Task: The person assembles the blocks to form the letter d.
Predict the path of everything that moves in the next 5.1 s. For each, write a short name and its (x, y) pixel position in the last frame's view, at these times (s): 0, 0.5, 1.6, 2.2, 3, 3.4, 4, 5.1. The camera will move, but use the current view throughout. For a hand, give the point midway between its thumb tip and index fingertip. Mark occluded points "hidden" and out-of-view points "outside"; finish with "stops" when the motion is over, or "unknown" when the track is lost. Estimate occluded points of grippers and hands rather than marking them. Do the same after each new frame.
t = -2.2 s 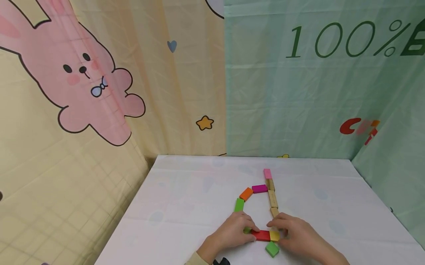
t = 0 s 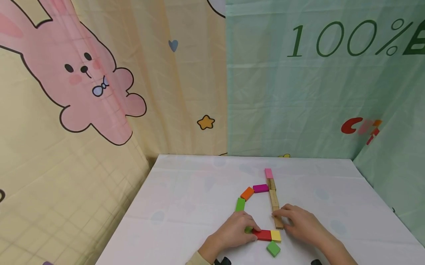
green square block: (274, 249) (274, 249) (274, 249) (273, 248) (276, 252) (275, 251) (275, 244) (285, 231)
right hand: (277, 224) (277, 224) (266, 240) (266, 249) (271, 259) (269, 258) (272, 250) (281, 235)

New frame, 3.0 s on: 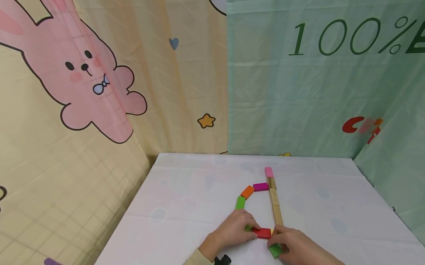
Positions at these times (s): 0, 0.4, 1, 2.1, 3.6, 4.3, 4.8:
green square block: (276, 250) (275, 250) (275, 243) (285, 229) (284, 233) stops
right hand: (270, 258) (269, 256) (272, 248) (281, 234) (279, 237) stops

